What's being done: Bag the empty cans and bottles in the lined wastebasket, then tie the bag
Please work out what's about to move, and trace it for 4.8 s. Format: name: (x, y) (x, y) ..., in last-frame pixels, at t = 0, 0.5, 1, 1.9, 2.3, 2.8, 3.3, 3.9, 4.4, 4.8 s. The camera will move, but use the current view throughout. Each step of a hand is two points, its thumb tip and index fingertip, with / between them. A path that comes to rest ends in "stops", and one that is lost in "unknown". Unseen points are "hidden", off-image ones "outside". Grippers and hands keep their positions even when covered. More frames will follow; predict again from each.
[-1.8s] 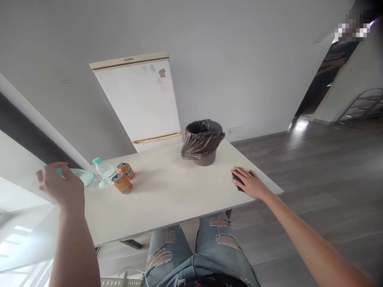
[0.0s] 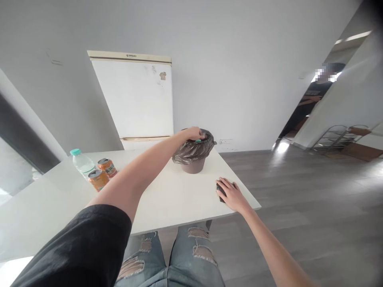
clear plastic bottle with teal cap: (83, 164) (83, 164) (136, 148) (197, 130) (197, 138) stops
orange soda can: (98, 180) (98, 180) (98, 180) (98, 180) (98, 180) (98, 180) (103, 168) (189, 131) hidden hidden

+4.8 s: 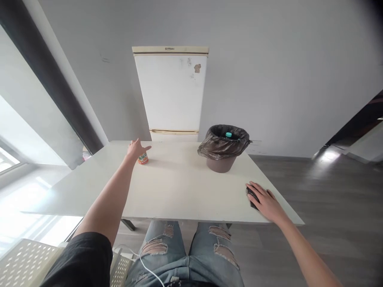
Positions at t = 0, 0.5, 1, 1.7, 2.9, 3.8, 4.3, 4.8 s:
orange soda can: (142, 157) (197, 116) (225, 129) (201, 140) stops
mauve plastic wastebasket: (222, 156) (222, 156) (222, 156) (222, 156) hidden (206, 158) (207, 153) (207, 153)
black trash bag: (224, 143) (224, 143) (224, 143) (224, 143) (224, 143) (206, 151) (204, 151) (206, 137)
left hand: (152, 147)/(144, 142) (196, 121)/(192, 111) (230, 133)/(228, 129) (193, 130)/(193, 139) (185, 155)/(179, 163) (187, 153)/(190, 153) (184, 150)/(185, 152) (174, 119)/(173, 121)

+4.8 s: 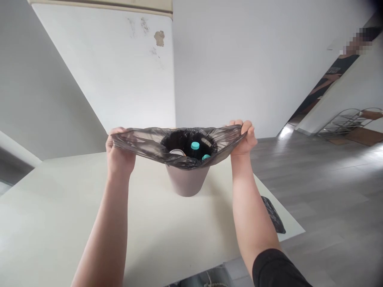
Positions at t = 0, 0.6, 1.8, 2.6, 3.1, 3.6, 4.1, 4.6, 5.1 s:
left hand: (122, 131)/(123, 133) (128, 132)/(122, 125) (125, 123)/(122, 131) (173, 133)/(171, 138) (188, 140)/(186, 143) (178, 144)/(178, 152) (177, 135)/(165, 155) (167, 128)/(168, 134) (176, 134)/(173, 132)
right hand: (250, 127)/(237, 135) (232, 118)/(238, 117) (229, 117)/(233, 126) (194, 123)/(200, 132) (175, 143)/(178, 137) (180, 146)/(189, 136) (185, 143)/(177, 148) (184, 135)/(180, 141) (179, 128)/(184, 126)

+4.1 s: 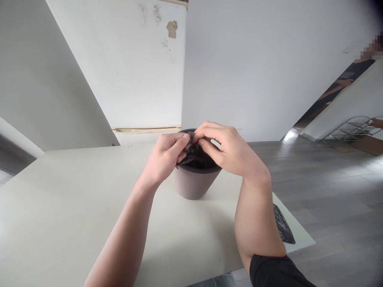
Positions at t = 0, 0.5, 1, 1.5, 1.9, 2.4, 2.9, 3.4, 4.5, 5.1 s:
black trash bag: (196, 155) (193, 148) (194, 143) (194, 151) (194, 153) (194, 154) (193, 155) (196, 150) (196, 149) (197, 153)
left hand: (194, 135)/(180, 156) (183, 126)/(182, 132) (194, 134)/(188, 131) (195, 137)/(192, 136) (187, 142)/(192, 147) (195, 136)/(179, 157) (189, 133)/(187, 148) (176, 138)/(182, 134) (169, 139)/(165, 131) (191, 143)/(189, 134)
right hand: (202, 143)/(193, 149) (201, 135)/(195, 141) (196, 126)/(200, 125) (184, 142)/(187, 147) (188, 149)/(199, 138) (194, 143)/(198, 146) (191, 140)/(197, 152) (210, 140)/(221, 149) (218, 136)/(220, 140) (197, 137)/(190, 134)

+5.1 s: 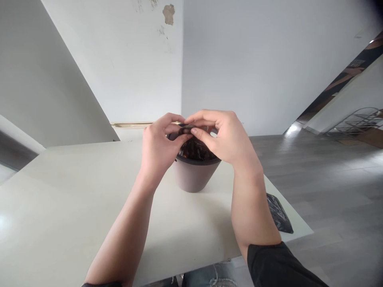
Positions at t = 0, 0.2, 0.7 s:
black trash bag: (194, 145) (193, 144) (200, 139)
right hand: (194, 128)/(187, 126) (199, 135)/(194, 127) (202, 131)/(203, 135)

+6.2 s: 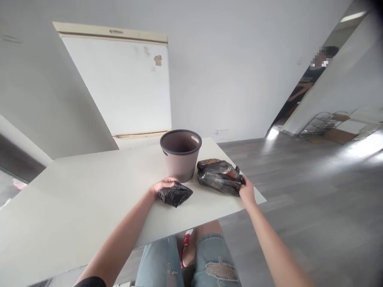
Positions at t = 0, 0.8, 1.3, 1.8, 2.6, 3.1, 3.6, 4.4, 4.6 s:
mauve plastic wastebasket: (181, 156) (181, 156) (178, 161) (156, 183) stops
black trash bag: (219, 176) (220, 179) (221, 184) stops
spare black trash bag: (175, 194) (140, 218) (137, 228) (124, 225) (179, 260) (187, 264) (165, 265) outside outside
left hand: (176, 184)/(176, 185) (131, 210)/(140, 208) (127, 218)/(134, 222) (94, 236)/(104, 230) (152, 255)/(148, 263) (151, 250)/(150, 239) (173, 271)/(170, 262) (119, 238)/(125, 246) (136, 240)/(134, 251)
right hand: (239, 183)/(235, 178) (261, 187)/(274, 181) (179, 161)/(175, 154) (158, 206)/(160, 192) (204, 225)/(204, 220) (218, 222)/(215, 207) (178, 261)/(168, 246) outside/(159, 277) (146, 266)/(151, 266)

